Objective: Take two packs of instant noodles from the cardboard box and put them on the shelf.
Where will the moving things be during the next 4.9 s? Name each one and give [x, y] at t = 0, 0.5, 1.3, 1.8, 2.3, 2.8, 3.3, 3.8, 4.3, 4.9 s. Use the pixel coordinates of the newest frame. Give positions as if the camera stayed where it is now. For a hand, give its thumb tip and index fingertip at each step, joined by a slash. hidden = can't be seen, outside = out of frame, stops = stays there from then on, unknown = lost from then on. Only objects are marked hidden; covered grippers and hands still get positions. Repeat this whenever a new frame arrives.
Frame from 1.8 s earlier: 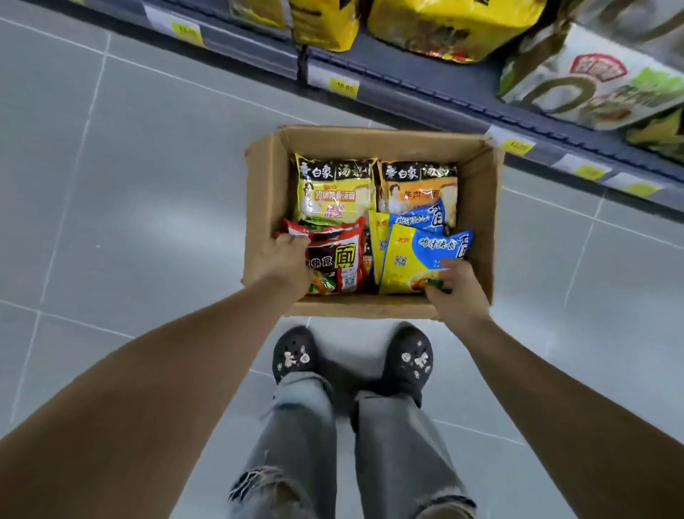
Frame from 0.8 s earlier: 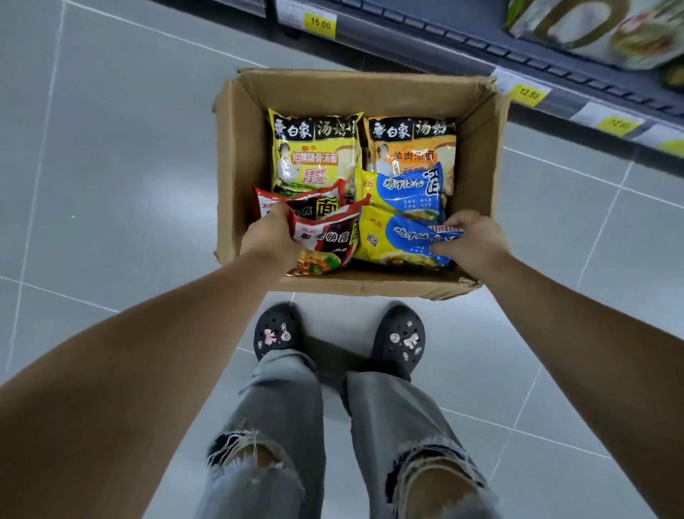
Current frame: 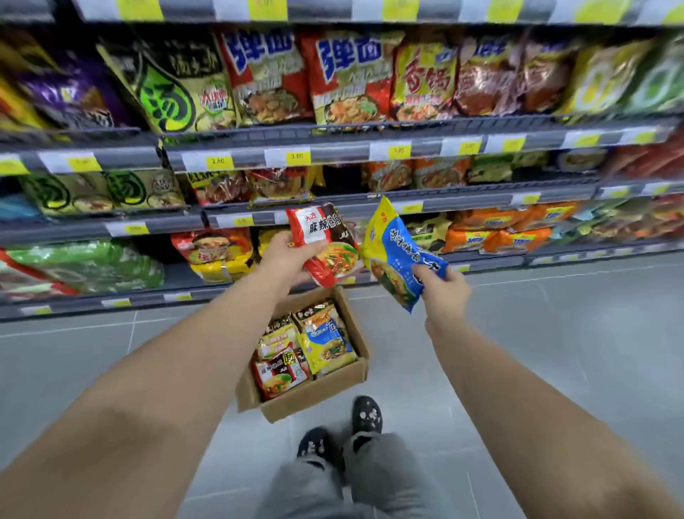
red and white noodle pack: [326, 244] [546, 25] outside outside outside outside outside outside hidden hidden
blue and yellow noodle pack: [398, 257] outside outside outside outside outside outside outside hidden hidden
left hand: [328, 246]/[311, 237] [529, 44]/[507, 8] outside outside outside outside outside outside [569, 320]/[583, 312] [436, 419]/[437, 416]
right hand: [414, 270]/[422, 276] outside outside outside outside outside outside outside [597, 244]/[609, 237] [473, 329]/[467, 325]

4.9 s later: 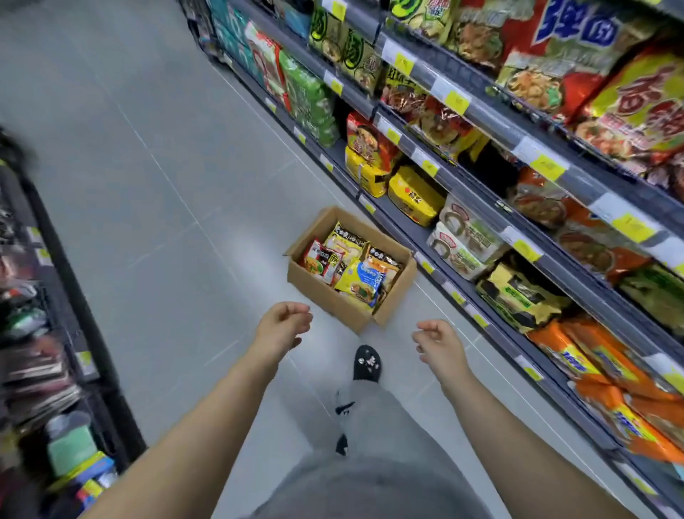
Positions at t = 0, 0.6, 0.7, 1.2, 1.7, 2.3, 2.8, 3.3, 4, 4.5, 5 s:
red and white noodle pack: [320, 260] [320, 260] [320, 260] [320, 260] [329, 254] [333, 239] [365, 164] [494, 204] hidden hidden hidden
blue and yellow noodle pack: [360, 281] [360, 281] [360, 281] [360, 281] [363, 283] [368, 274] [407, 240] [532, 329] hidden hidden hidden
left hand: [308, 315]/[309, 311] [290, 213]/[292, 205] [291, 207]/[292, 203] [316, 249]/[325, 232] [327, 245]/[330, 239] [335, 247]/[327, 234] [359, 171]/[362, 160] [492, 196]/[495, 184] unknown
right hand: [416, 334]/[417, 328] [369, 241]/[374, 236] [365, 243]/[372, 238] [355, 271]/[367, 271] [362, 280]/[381, 288] [366, 272]/[374, 280] [401, 241]/[393, 257] [531, 335]/[535, 363] unknown

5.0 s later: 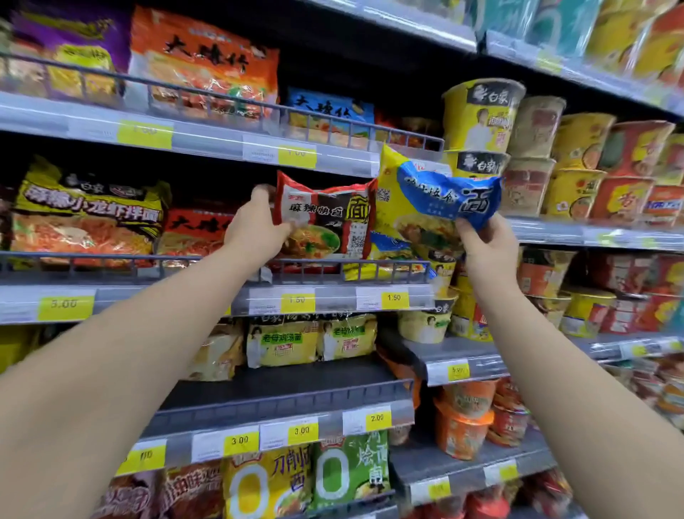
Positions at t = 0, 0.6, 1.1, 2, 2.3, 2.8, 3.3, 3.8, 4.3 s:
red and white noodle pack: [324, 223] [286, 223] stops
blue and yellow noodle pack: [433, 205] [380, 216] [375, 227] hidden hidden hidden hidden hidden hidden
left hand: [299, 218]/[270, 196] [331, 232]/[328, 217] [351, 227]/[349, 207] outside unknown
right hand: [462, 216]/[461, 210] [403, 216]/[407, 212] [415, 232]/[417, 206] outside outside outside outside outside outside

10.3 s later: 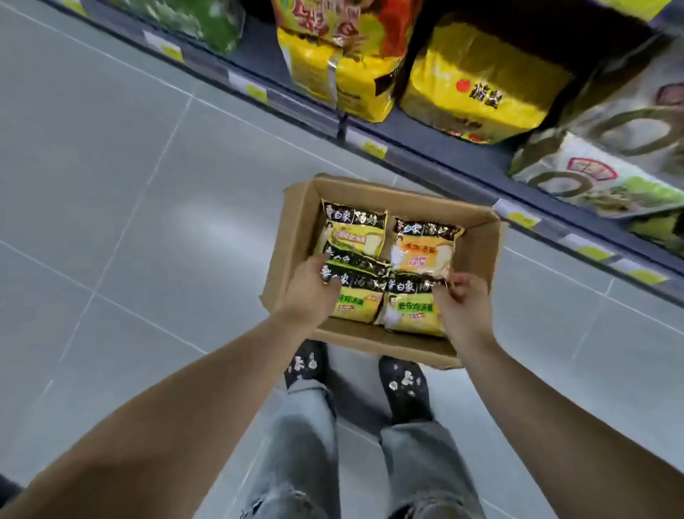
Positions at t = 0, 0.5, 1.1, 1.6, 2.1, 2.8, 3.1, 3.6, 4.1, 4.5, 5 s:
yellow and black pork bone noodle pack: [354, 230] [354, 230] [364, 239] [404, 193] hidden hidden hidden hidden hidden hidden hidden
orange and black mutton noodle pack: [424, 247] [424, 247] [422, 248] [535, 289] hidden hidden hidden hidden hidden hidden hidden
left hand: [334, 275]/[332, 259] [348, 224]/[323, 220] [353, 241]/[334, 230] [383, 210]/[360, 178] unknown
right hand: [432, 282]/[448, 274] [432, 265]/[446, 254] [421, 247]/[441, 248] [536, 301]/[566, 308] unknown

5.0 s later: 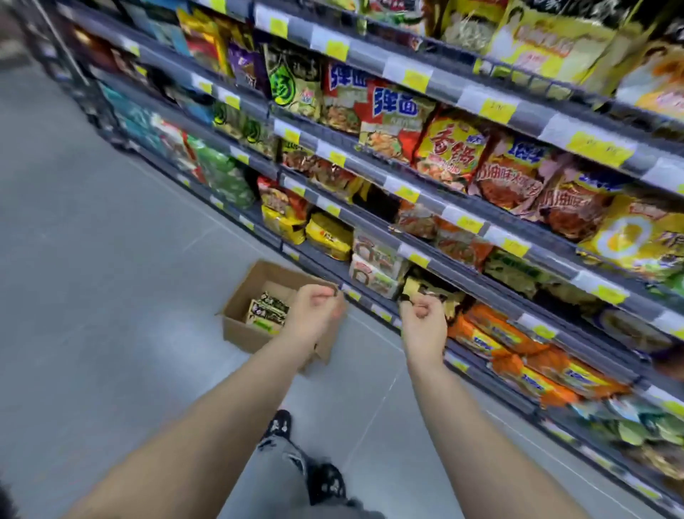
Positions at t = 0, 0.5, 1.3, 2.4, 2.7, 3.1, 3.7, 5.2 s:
yellow-green chicken noodle pack: [264, 318] [264, 318] [264, 318] [264, 313] [261, 297] [266, 231] [390, 193] outside
yellow-green chicken noodle pack: [299, 333] [299, 333] [299, 333] [299, 337] [292, 319] [317, 276] [478, 288] outside
left hand: [336, 301]/[334, 296] [192, 323]/[191, 316] [236, 280]/[236, 278] [261, 311]/[256, 304] [263, 296]/[257, 292] [271, 228]/[266, 227] [391, 191]/[389, 172] outside
right hand: [406, 304]/[411, 302] [282, 344]/[285, 344] [283, 301]/[291, 303] [303, 331]/[318, 335] [296, 317]/[302, 317] [320, 277]/[322, 284] [487, 299]/[511, 302] outside

